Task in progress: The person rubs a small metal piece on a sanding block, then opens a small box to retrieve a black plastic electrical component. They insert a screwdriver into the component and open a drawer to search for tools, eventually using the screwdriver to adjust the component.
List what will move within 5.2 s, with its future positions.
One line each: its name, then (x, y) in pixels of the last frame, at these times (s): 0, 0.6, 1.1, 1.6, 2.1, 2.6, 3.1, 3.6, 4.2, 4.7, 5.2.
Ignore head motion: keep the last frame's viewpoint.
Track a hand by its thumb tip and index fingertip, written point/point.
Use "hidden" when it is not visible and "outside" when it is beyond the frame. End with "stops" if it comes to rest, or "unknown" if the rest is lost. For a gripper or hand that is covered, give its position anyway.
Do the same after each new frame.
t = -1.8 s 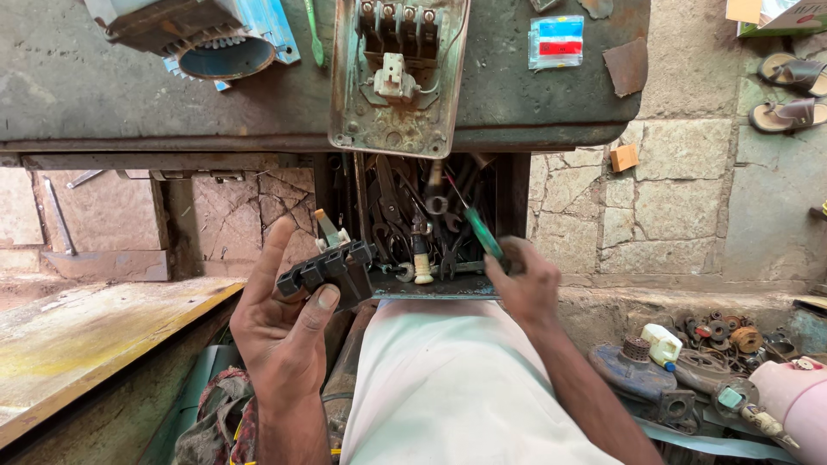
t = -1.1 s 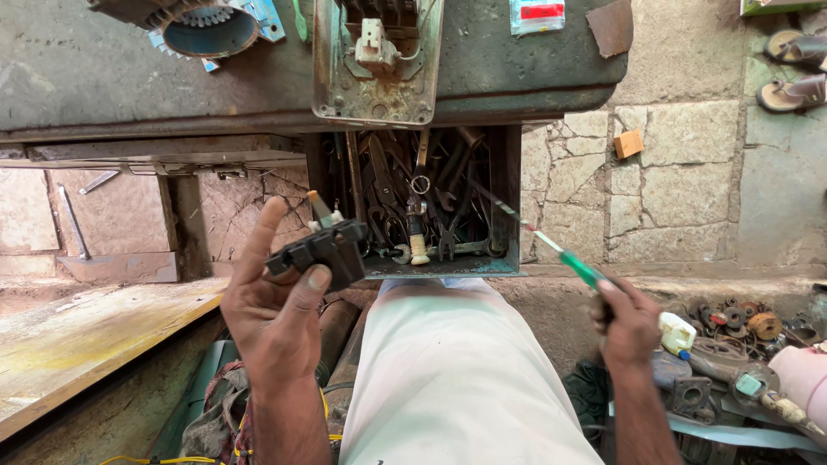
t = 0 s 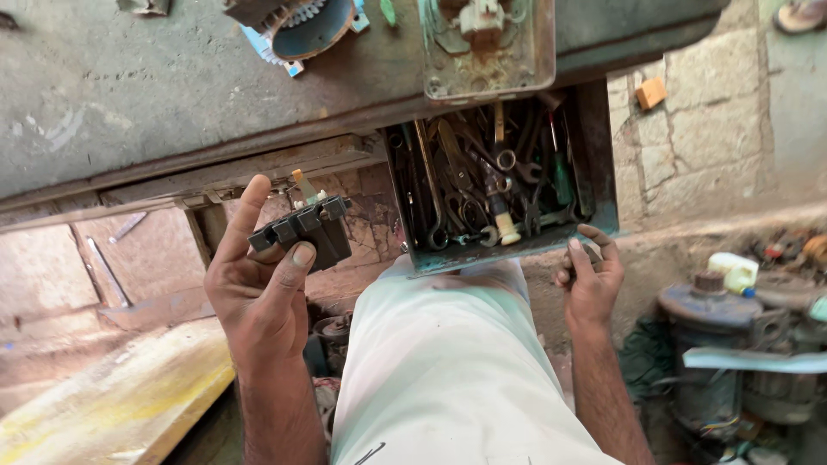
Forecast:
black plastic electrical component: (305, 230) (288, 238) (279, 238) (280, 229) (283, 216) (308, 200) (288, 208) (307, 198) (291, 201) (288, 190) (278, 194)
left hand: (304, 252)/(259, 192) (286, 257)/(246, 190) (281, 259)/(235, 192) (282, 252)/(240, 184) (283, 238)/(248, 168) (308, 218)/(278, 145) (292, 225)/(259, 157) (308, 220)/(283, 145) (292, 219)/(261, 146) (289, 206)/(262, 140) (277, 208)/(251, 139)
right hand: (574, 244)/(581, 230) (486, 188)/(500, 154) (519, 142)/(516, 123) (507, 175)/(512, 163) (455, 180)/(486, 147) (420, 202)/(444, 160) (430, 176)/(475, 144) (409, 198)/(443, 156) (444, 170)/(467, 159) (466, 157)/(479, 147) (466, 156)/(474, 143)

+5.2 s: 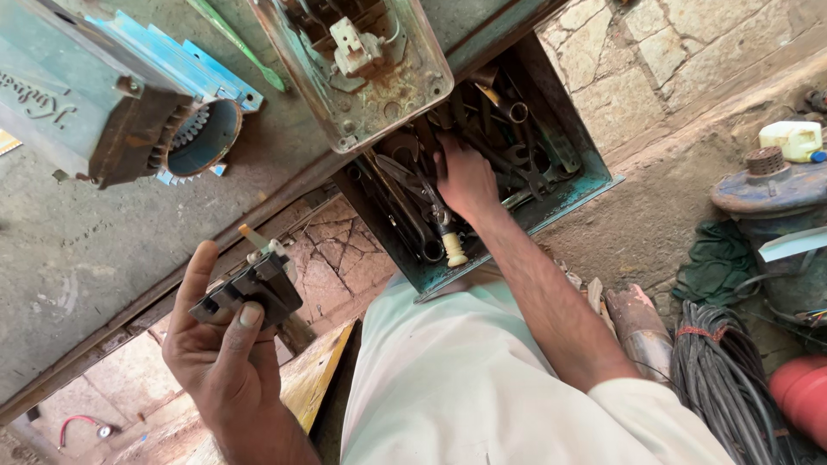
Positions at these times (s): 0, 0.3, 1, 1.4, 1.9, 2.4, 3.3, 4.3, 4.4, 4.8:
black plastic electrical component: (251, 291) (252, 286) (277, 263) (267, 288) (265, 310) (272, 322) (267, 318) (268, 300) (262, 302) (250, 304)
left hand: (251, 308)/(209, 250) (256, 304)/(214, 248) (280, 282)/(241, 224) (270, 307)/(230, 249) (268, 326)/(221, 272) (272, 339)/(234, 290) (269, 331)/(233, 284) (270, 319)/(231, 269) (265, 319)/(227, 270) (251, 318)/(213, 272)
right hand: (438, 152)/(442, 135) (431, 155)/(425, 114) (400, 179)/(397, 131) (438, 138)/(423, 113) (447, 111)/(430, 86) (460, 129)/(451, 91) (423, 129)/(438, 106) (424, 127)/(437, 78) (428, 124)/(441, 78) (449, 129)/(437, 89)

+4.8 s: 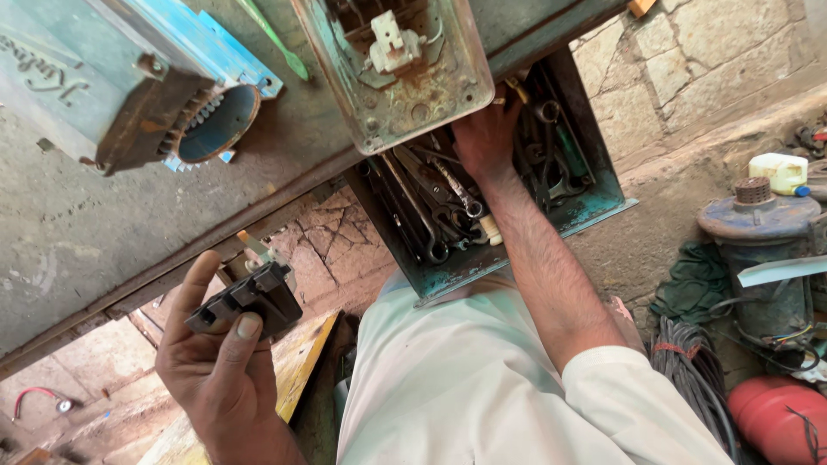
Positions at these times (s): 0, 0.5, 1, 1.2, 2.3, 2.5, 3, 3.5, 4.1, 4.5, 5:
black plastic electrical component: (249, 301) (256, 322) (259, 326) (258, 325) (257, 296) (263, 294) (264, 282) (260, 289) (254, 285) (264, 280) (257, 276)
left hand: (250, 317)/(211, 264) (257, 340)/(216, 286) (261, 343)/(224, 292) (257, 342)/(217, 295) (258, 314)/(222, 266) (264, 311)/(226, 264) (266, 299)/(228, 251) (261, 305)/(224, 257) (255, 304)/(217, 255) (265, 296)/(227, 249) (257, 294)/(220, 247)
right hand: (457, 129)/(451, 87) (480, 122)/(464, 87) (477, 113)/(467, 89) (478, 115)/(481, 85) (465, 145)/(454, 112) (460, 149)/(456, 138) (419, 196)/(423, 190) (463, 166)/(462, 149) (457, 167)/(473, 131) (464, 170)/(472, 132) (457, 168)/(454, 131)

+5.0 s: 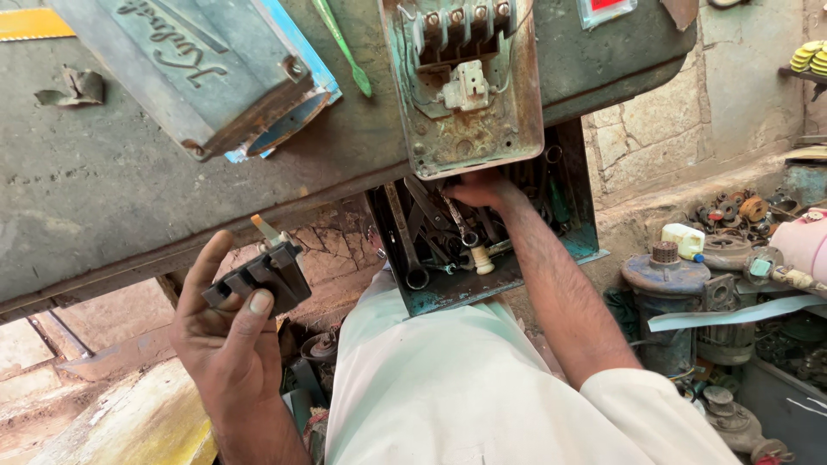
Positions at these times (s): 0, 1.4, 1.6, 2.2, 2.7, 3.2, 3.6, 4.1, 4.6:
black plastic electrical component: (261, 278) (311, 274) (328, 278) (357, 275) (349, 289) (349, 296) (341, 322) (356, 336) (353, 340)
green screwdriver with yellow collar: hidden (536, 248) (517, 278) (505, 331) (461, 380) (456, 379) (463, 371) (482, 361) (478, 363)
left hand: (262, 297)/(221, 242) (311, 296)/(276, 231) (329, 300)/(292, 237) (361, 300)/(331, 249) (363, 311)/(325, 265) (359, 315)/(321, 276) (353, 325)/(316, 301) (355, 333)/(329, 316) (349, 338)/(322, 321)
right hand: (442, 193)/(442, 158) (570, 286)/(553, 253) (552, 297)/(537, 270) (522, 349)/(522, 354) (484, 427)/(470, 424) (479, 421)/(466, 421) (500, 422)/(478, 413) (497, 391)/(494, 402) (496, 393)/(492, 407)

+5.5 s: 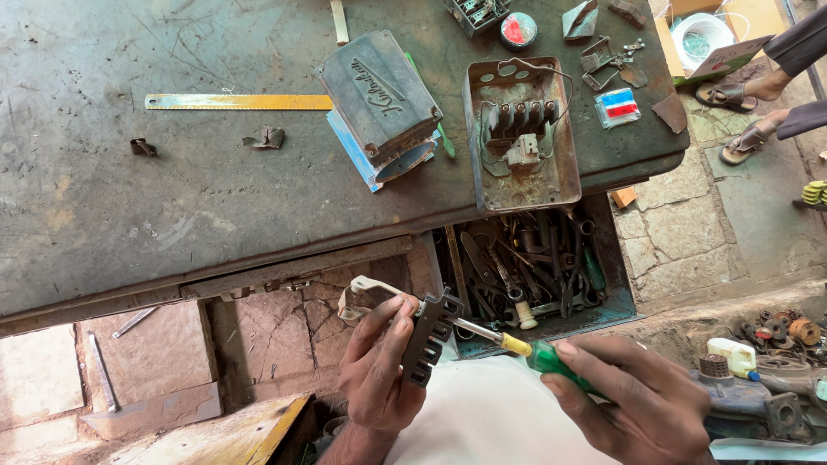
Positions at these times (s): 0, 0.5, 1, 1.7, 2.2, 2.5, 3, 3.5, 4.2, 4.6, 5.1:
black plastic electrical component: (428, 336) (445, 343) (458, 336) (476, 336) stops
green screwdriver with yellow collar: (538, 354) (547, 342) (550, 343) (570, 334) (576, 341) (582, 342) (576, 338) (578, 342) (578, 349) (579, 351) (581, 356)
left hand: (419, 338)/(407, 315) (443, 342)/(426, 321) (435, 334)/(434, 321) (467, 338)/(466, 326) (477, 347)/(468, 330) (480, 355)/(476, 339) (484, 363)/(477, 340) (492, 364)/(490, 350) (487, 368)/(487, 352) (482, 363)/(478, 344) (466, 347)/(467, 335)
right hand: (553, 374)/(565, 344) (551, 361)/(557, 328) (554, 358)/(553, 331) (579, 346)/(568, 332) (577, 350)/(563, 332) (590, 347)/(567, 335) (583, 348)/(562, 337) (586, 347)/(558, 331) (567, 368)/(567, 322) (556, 364)/(573, 326) (567, 360)/(579, 324)

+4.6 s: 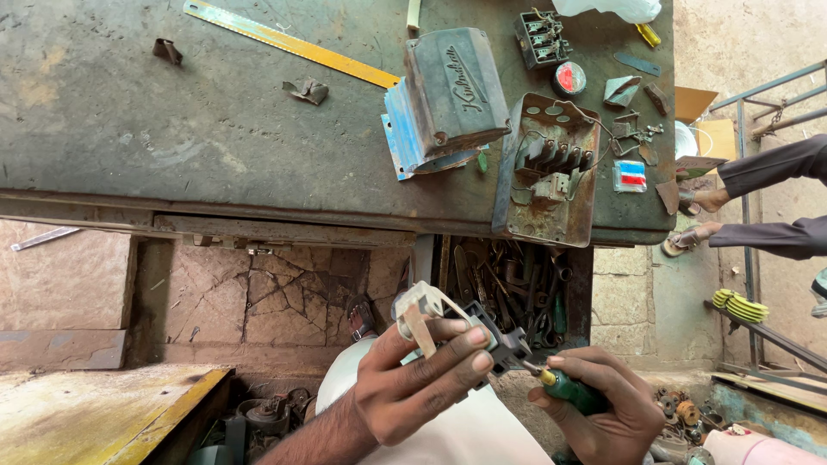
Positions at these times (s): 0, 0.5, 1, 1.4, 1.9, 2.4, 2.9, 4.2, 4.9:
black plastic electrical component: (487, 341) (480, 345) (471, 336) (469, 334) (457, 326) (451, 325) stops
green screwdriver with yellow collar: (557, 382) (558, 387) (551, 383) (543, 376) (544, 377) (535, 372) (535, 372) (527, 369) (518, 361)
left hand: (478, 373)/(486, 354) (463, 354)/(476, 342) (461, 354)/(472, 339) (450, 346)/(464, 334) (437, 336)/(448, 317) (437, 335)/(444, 312) (422, 342)/(445, 311) (422, 337)/(443, 310) (432, 331)/(441, 309)
right hand: (531, 390)/(556, 358) (543, 388)/(564, 357) (546, 395)/(553, 368) (547, 389)/(543, 367) (536, 391)/(555, 356) (523, 383)/(550, 368) (525, 379)/(551, 365) (523, 378)/(543, 361) (504, 377)/(529, 340)

